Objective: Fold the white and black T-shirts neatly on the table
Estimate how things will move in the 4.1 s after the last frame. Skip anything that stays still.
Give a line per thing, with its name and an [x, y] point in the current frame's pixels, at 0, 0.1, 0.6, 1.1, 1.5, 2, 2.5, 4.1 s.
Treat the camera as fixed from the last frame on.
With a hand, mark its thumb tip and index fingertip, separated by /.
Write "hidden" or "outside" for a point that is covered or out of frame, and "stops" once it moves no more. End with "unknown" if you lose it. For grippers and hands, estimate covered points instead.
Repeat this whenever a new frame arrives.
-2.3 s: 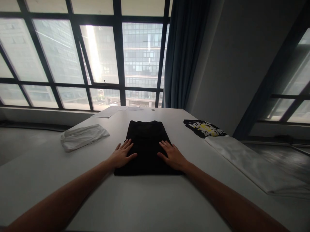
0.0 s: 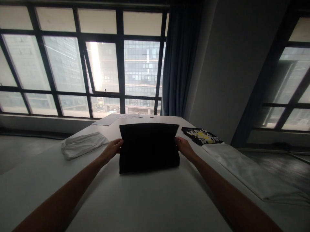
plain black T-shirt: [149, 148] [148, 153] [148, 150] [148, 152] [148, 152] [148, 152] [148, 152] [159, 143]
left hand: [126, 142]/[127, 146] [127, 145]/[127, 145] [128, 151]/[128, 141] [142, 167]/[146, 155] [142, 166]/[144, 157] [142, 143]/[140, 140] [144, 146]/[143, 141] [137, 158]/[135, 151]
right hand: [174, 139]/[171, 143] [169, 143]/[168, 144] [169, 150]/[166, 144] [157, 157]/[155, 150] [157, 159]/[156, 152] [148, 147]/[149, 141] [153, 145]/[155, 141] [170, 129]/[170, 129]

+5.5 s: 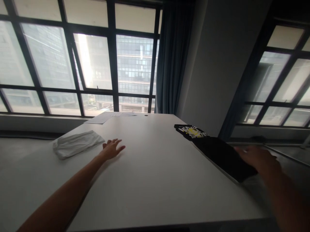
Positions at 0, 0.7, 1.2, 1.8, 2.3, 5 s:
crumpled white T-shirt: [77, 144] [115, 143] [143, 149] [133, 174] [134, 162] [140, 156]
left hand: [122, 146]/[120, 140] [116, 142]/[115, 146] [128, 156]/[129, 151] [126, 142]/[124, 142] [118, 149]/[117, 147] [126, 139]/[122, 135]

